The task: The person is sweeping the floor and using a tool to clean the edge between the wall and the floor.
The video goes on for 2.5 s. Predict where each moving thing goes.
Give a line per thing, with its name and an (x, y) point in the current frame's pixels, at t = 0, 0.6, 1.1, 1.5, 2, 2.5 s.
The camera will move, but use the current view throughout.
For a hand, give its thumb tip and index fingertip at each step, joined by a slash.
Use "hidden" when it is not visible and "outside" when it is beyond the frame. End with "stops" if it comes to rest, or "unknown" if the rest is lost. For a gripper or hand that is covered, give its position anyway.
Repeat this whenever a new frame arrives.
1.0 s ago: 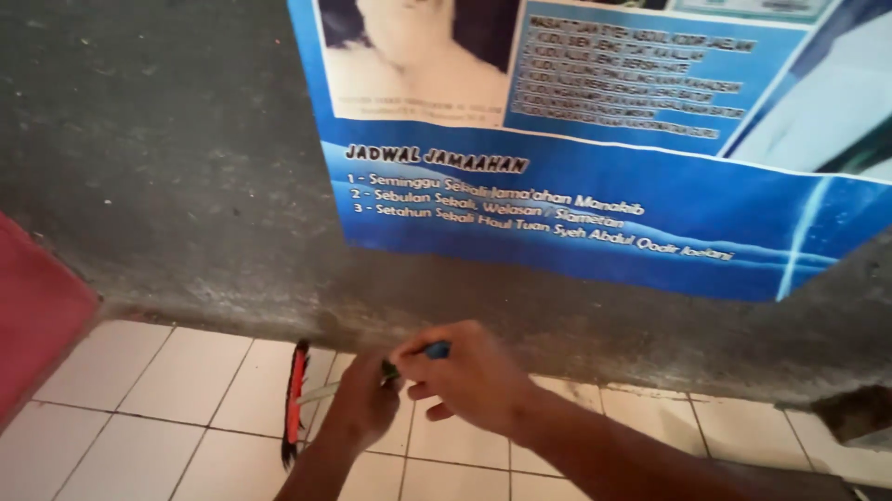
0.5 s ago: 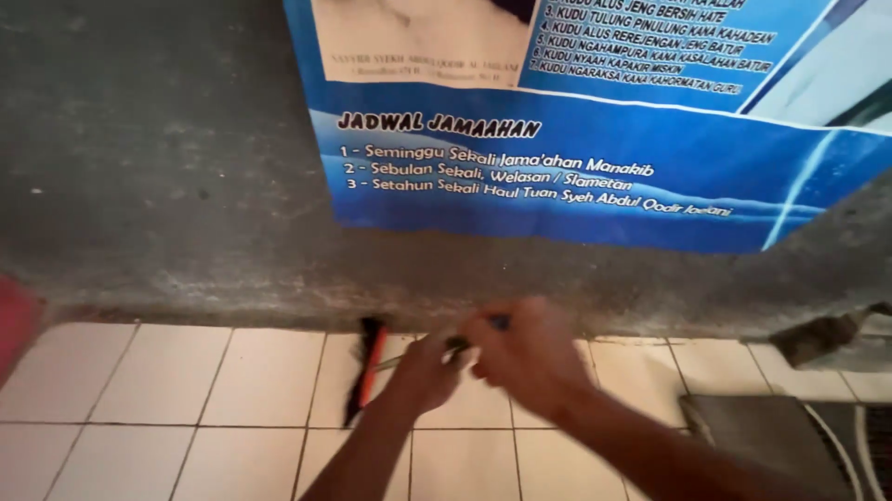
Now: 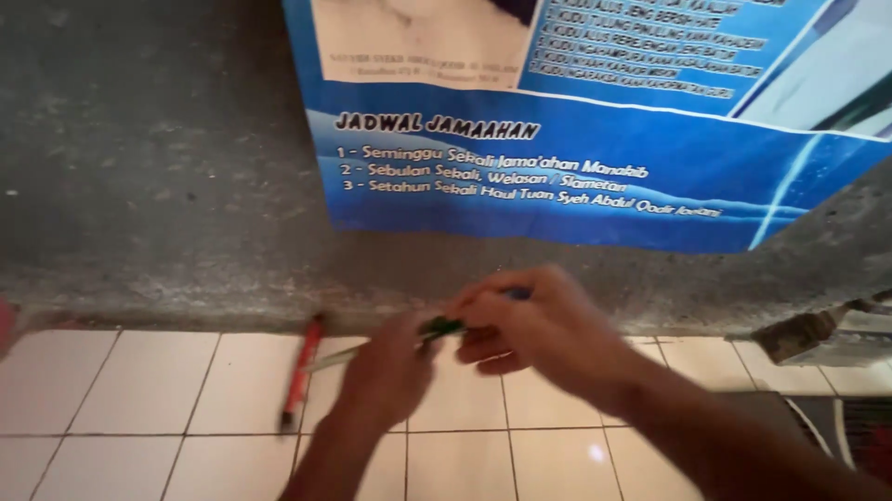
broom with red head and green handle: (383, 344) (397, 379) (371, 347) (370, 371) (442, 350) (422, 389)
left hand: (432, 347)/(432, 334) (446, 384)/(434, 375) (410, 351)/(403, 338) (419, 371)/(411, 367) (481, 353)/(473, 344) (476, 385)/(464, 381)
right hand: (474, 299)/(456, 314) (458, 359)/(453, 368) (419, 298)/(418, 302) (428, 343)/(421, 356) (507, 308)/(500, 322) (507, 351)/(503, 364)

